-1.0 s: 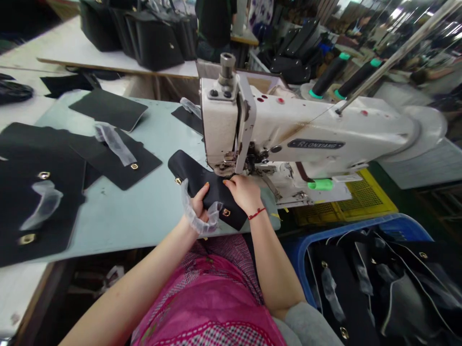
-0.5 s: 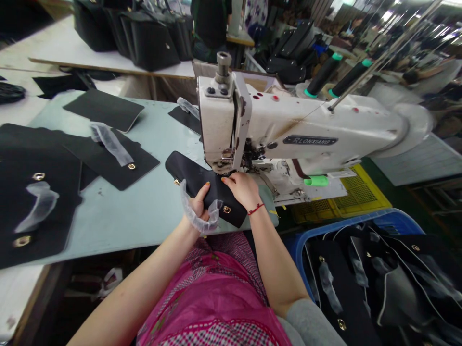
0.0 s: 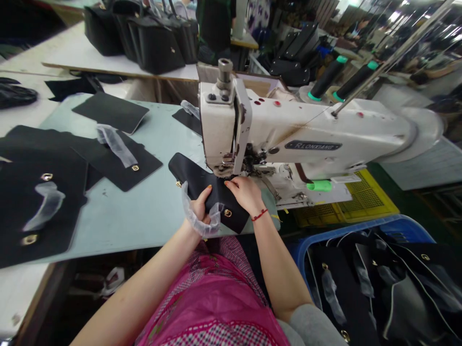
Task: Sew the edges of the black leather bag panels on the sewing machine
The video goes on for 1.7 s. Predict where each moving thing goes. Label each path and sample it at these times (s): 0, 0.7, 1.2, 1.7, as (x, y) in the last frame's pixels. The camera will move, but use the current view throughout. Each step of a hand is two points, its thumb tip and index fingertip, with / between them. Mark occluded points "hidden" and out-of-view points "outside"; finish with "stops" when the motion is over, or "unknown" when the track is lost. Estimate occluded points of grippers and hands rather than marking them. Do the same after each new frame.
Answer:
black leather panel with wrapped handle: (208, 192) (205, 186) (203, 184) (199, 180)
left hand: (213, 186)/(211, 182) (210, 180)/(210, 177) (204, 169)/(204, 164) (180, 173)/(188, 176)
right hand: (227, 182)/(229, 190) (228, 185)/(227, 195) (222, 191)/(216, 194) (220, 200)/(214, 201)

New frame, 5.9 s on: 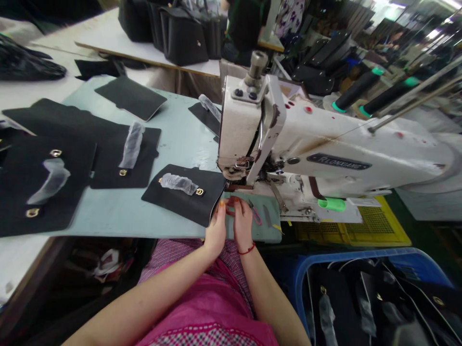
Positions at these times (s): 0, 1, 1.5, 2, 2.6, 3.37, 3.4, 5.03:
black leather panel with wrapped handle: (184, 192) (178, 196) (184, 198) (184, 197) (177, 198) (176, 199) (175, 200) (174, 185)
left hand: (223, 208)/(228, 206) (208, 205)/(211, 177) (202, 202)/(205, 194) (199, 202)/(203, 195) (195, 202)/(201, 197) stops
right hand: (235, 200)/(229, 201) (224, 186)/(227, 201) (225, 186)/(230, 200) (226, 189)/(229, 202) (227, 200)/(228, 213) (227, 199)/(230, 214) (227, 199)/(230, 214) (227, 198)/(220, 210)

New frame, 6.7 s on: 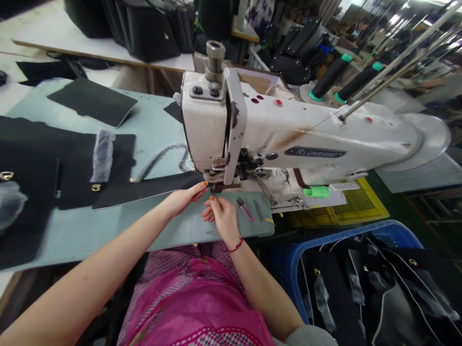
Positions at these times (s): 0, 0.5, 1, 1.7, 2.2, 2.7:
black leather panel with wrapped handle: (150, 188) (151, 189) (167, 227) (156, 226) (175, 242) (210, 238)
left hand: (208, 185)/(204, 193) (208, 180)/(201, 191) (206, 181)/(214, 194) unknown
right hand: (212, 196)/(205, 206) (208, 211)/(203, 221) (214, 209)/(209, 220) (199, 185)/(198, 200) (203, 190)/(205, 202) (207, 194)/(214, 206)

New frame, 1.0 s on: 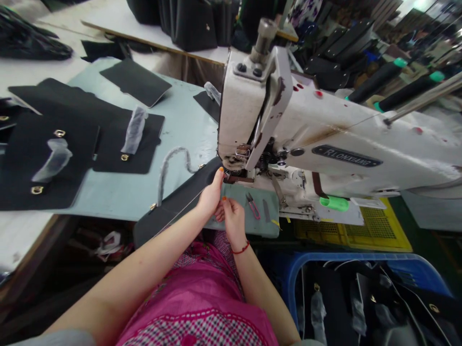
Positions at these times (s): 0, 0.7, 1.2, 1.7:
black leather panel with wrapped handle: (179, 205) (170, 201) (185, 220) (216, 224)
right hand: (225, 197)/(218, 207) (214, 172)/(211, 186) (217, 177)/(218, 190) (221, 182)/(226, 195)

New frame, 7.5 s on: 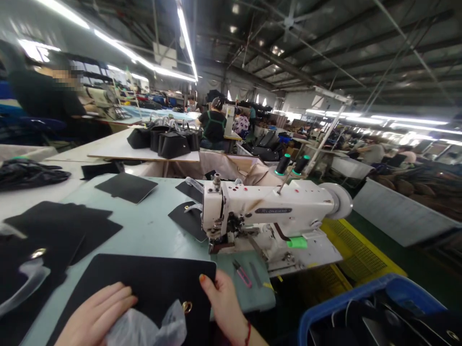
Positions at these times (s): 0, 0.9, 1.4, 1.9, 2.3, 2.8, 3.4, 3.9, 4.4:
black leather panel with wrapped handle: (137, 303) (148, 267) (144, 280) (125, 268) (149, 266) (154, 275) (185, 240) (196, 226) (196, 227)
left hand: (122, 310)/(134, 298) (160, 284)/(182, 273) (151, 326)/(155, 301) (131, 299)/(166, 283) (147, 298)/(170, 289) (159, 299)/(162, 295) (184, 256)/(183, 263) (199, 236)/(197, 239) (200, 235)/(198, 238)
right hand: (203, 276)/(194, 281) (172, 298)/(165, 280) outside/(88, 328) (138, 331)/(129, 314) (159, 323)/(178, 337) (175, 304)/(189, 325) (200, 264)/(200, 286) (210, 243)/(207, 259) (210, 242)/(206, 259)

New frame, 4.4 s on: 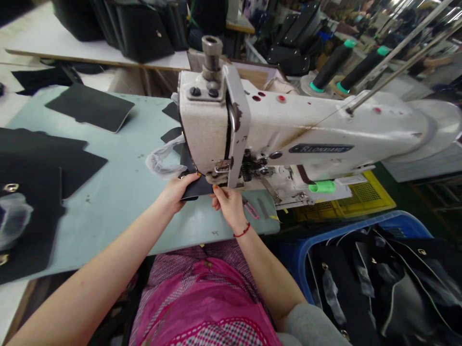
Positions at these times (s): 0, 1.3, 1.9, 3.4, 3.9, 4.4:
black leather panel with wrapped handle: (172, 137) (172, 137) (172, 137) (172, 137) (172, 137) (179, 155)
black leather panel with wrapped handle: (191, 168) (186, 163) (188, 166) (174, 200) (167, 204) (167, 204)
right hand: (214, 185)/(212, 201) (208, 185)/(202, 199) (207, 184)/(200, 199) (215, 184)/(221, 204) (250, 211)/(253, 205) (265, 214)/(257, 210)

